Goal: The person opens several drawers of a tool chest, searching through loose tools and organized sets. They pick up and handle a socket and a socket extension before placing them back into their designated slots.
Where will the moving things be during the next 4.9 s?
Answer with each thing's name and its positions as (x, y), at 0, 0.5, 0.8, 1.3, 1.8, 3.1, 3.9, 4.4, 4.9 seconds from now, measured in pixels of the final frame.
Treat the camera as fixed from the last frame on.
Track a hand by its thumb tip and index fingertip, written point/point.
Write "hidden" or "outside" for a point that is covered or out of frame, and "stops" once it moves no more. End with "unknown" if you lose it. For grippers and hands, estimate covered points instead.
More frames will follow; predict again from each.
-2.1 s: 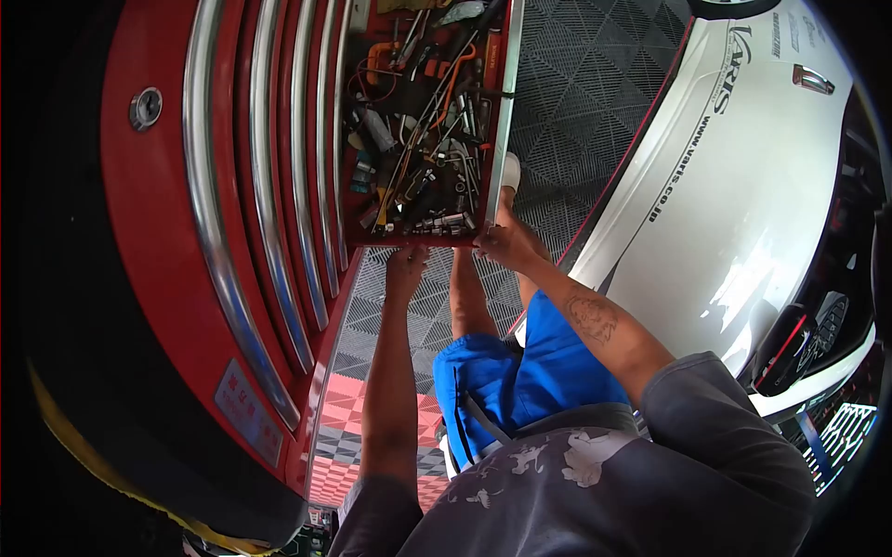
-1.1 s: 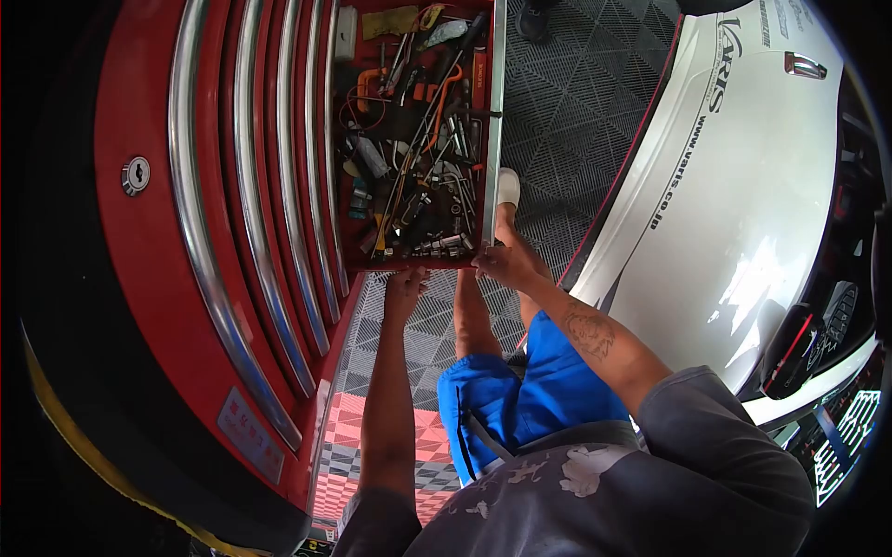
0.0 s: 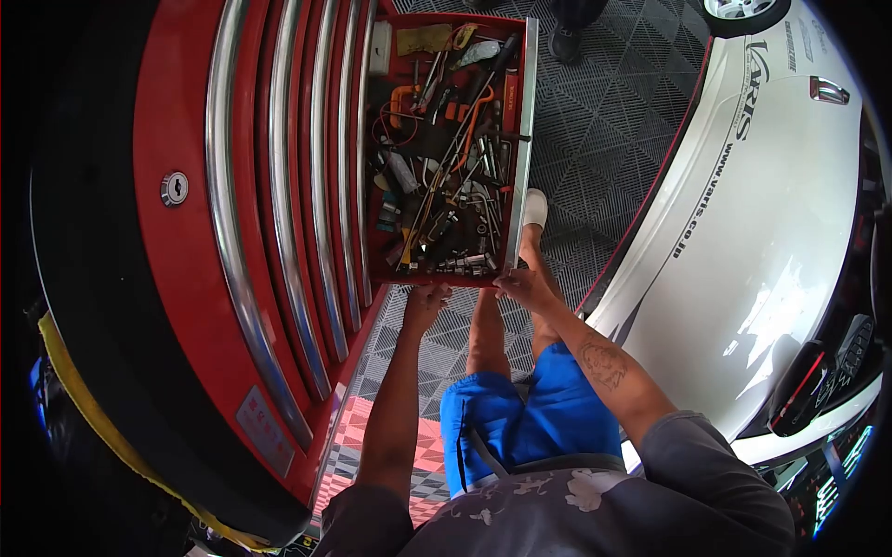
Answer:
red drawer with socket set: (230, 258) (230, 258) (230, 258) (230, 258) (230, 258) (272, 183) (358, 189) (373, 174) (352, 165)
left hand: (446, 281)/(449, 287) (444, 280)/(448, 287) (444, 280)/(450, 290) (449, 266)/(452, 265) (422, 390)/(424, 385) (554, 406)/(554, 400) (545, 386)/(549, 379) (484, 422)/(484, 391) (480, 415)/(485, 388)
right hand: (498, 280)/(495, 281) (498, 273)/(495, 282) (502, 270)/(499, 280) (551, 270)/(552, 275) (636, 146)/(618, 151) (253, 90)/(263, 128) (494, 134)/(483, 140) (555, 57)/(549, 87) (530, 57)/(544, 76)

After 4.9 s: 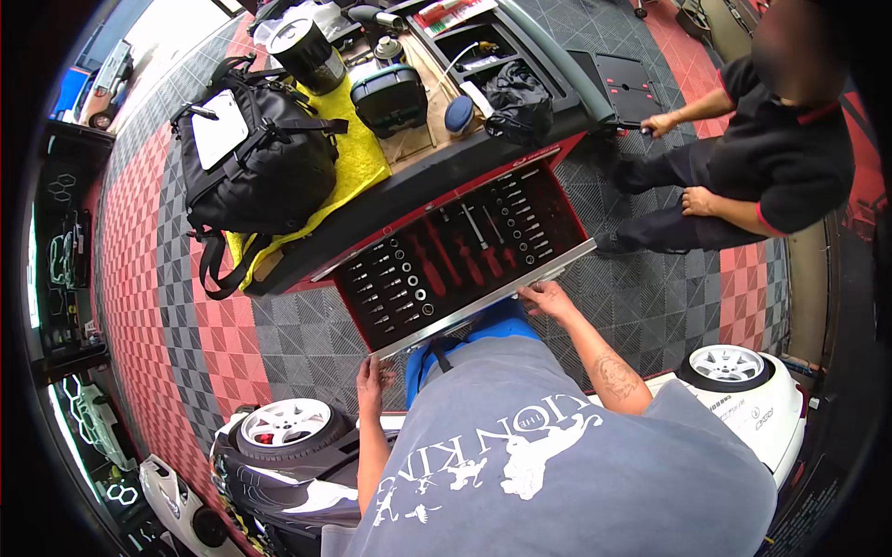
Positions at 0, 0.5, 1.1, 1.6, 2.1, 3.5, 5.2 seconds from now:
red drawer with socket set: (454, 255) (447, 245) (448, 221) (442, 212) (430, 199) hidden hidden
left hand: (373, 355)/(380, 353) (363, 336)/(374, 337) (346, 304)/(358, 302) (348, 279)/(359, 285) (344, 306)/(339, 308) (266, 325)/(268, 326) (273, 328)/(272, 318)
right hand: (518, 284)/(519, 292) (508, 261)/(509, 263) (495, 289)/(499, 289) (473, 368)/(474, 371) (417, 416)/(415, 417) (355, 369)/(362, 371) (266, 375)/(269, 376)

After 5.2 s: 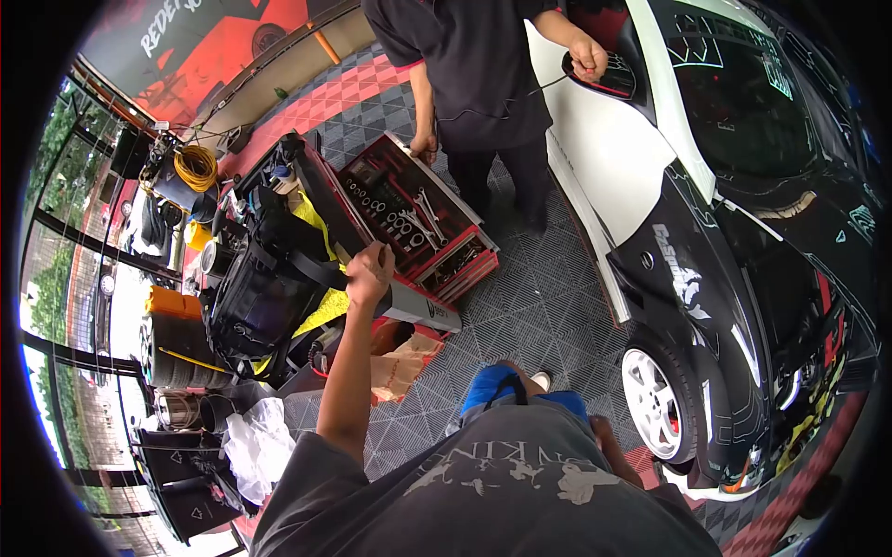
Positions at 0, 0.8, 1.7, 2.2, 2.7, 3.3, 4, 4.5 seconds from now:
right hand: (581, 420)/(583, 418) (577, 390)/(576, 394) (577, 412)/(575, 413) (573, 389)/(571, 393) (575, 393)/(574, 397) (574, 394)/(573, 398) (572, 389)/(571, 393) (573, 396)/(572, 400)

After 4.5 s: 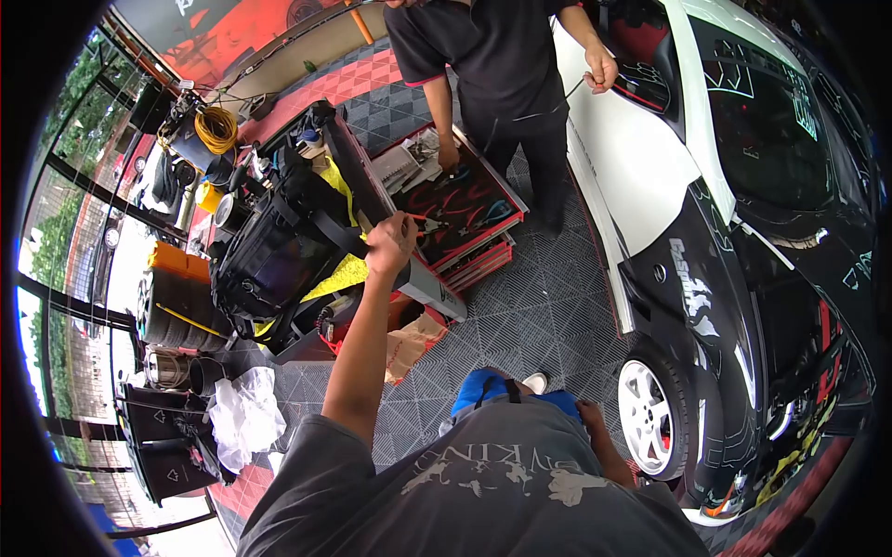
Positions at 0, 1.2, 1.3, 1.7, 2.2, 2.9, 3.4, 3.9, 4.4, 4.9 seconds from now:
left hand: (412, 216)/(405, 223) (407, 223)/(400, 225) (404, 223)/(398, 219) (414, 214)/(407, 224) (412, 218)/(406, 221) (456, 245)/(453, 247) (505, 310)/(499, 311) (524, 270)/(517, 274) (456, 188)/(457, 194) (469, 242)/(474, 248)
right hand: (573, 397)/(571, 402) (579, 389)/(576, 393) (592, 378)/(588, 379) unknown

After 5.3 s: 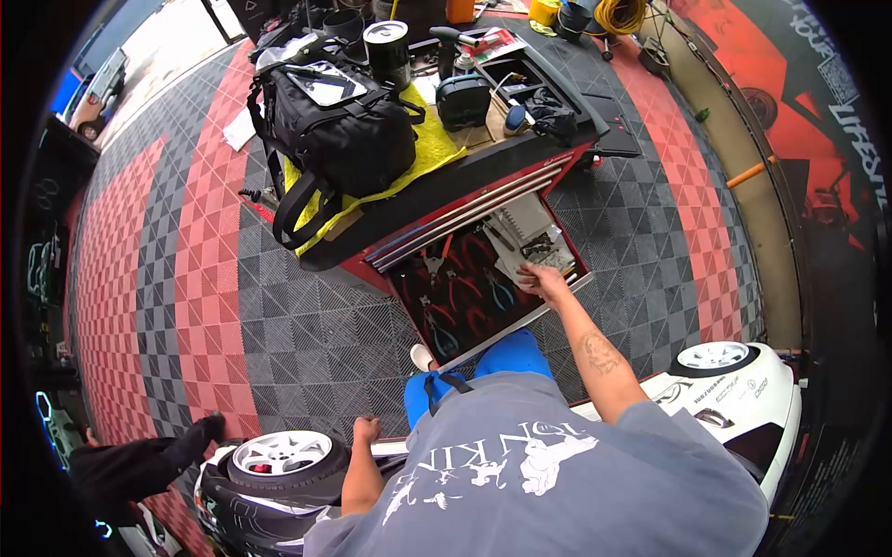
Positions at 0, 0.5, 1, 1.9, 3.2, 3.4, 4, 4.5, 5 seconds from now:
red drawer with socket set: (471, 212) (468, 208) (487, 233) (507, 255) (501, 273) stops
left hand: (378, 413)/(380, 417) (459, 421)/(463, 423) (511, 428)/(514, 428) (464, 336)/(477, 342) (480, 360)/(491, 362) stops
right hand: (528, 261)/(521, 263) (490, 197)/(488, 194) (517, 243)/(517, 239) (597, 256)/(593, 259) (606, 267)/(597, 274) (607, 267)/(598, 275) (607, 268)/(599, 276) (607, 255)/(609, 239) (520, 243)/(515, 235)

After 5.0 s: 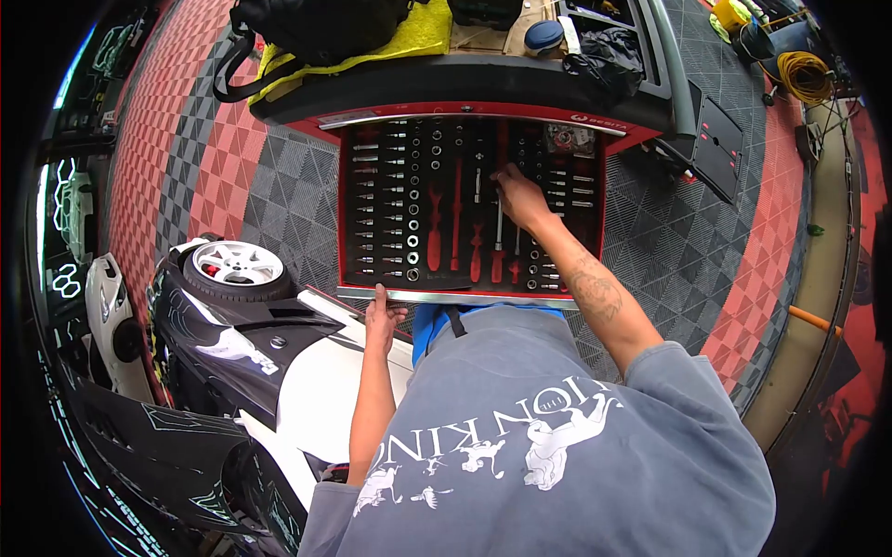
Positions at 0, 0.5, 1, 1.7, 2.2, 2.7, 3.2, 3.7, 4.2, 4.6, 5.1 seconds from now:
chrome socket extension bar: (499, 227) (500, 223) (505, 241) (498, 273) (427, 299) (427, 297) (430, 289) stops
small chrome socket: hidden hidden hidden hidden hidden hidden hidden (541, 220) (558, 213) (573, 217) (588, 217)
left hand: (378, 282)/(393, 294) (377, 280)/(393, 289) (379, 279)/(394, 288) (479, 282)/(475, 273) (433, 303)/(435, 302) (434, 296)/(438, 295) (437, 290)/(440, 294) (435, 287)/(439, 290) stops
right hand: (498, 190)/(499, 178) (498, 193)/(507, 185) (523, 224)/(519, 216) (518, 248)/(519, 243) (577, 245)/(579, 239) (562, 233)/(568, 225) (545, 228)/(554, 223) (533, 220)/(545, 215) (565, 209)/(567, 205) (577, 218)/(579, 209) (589, 228)/(597, 205)

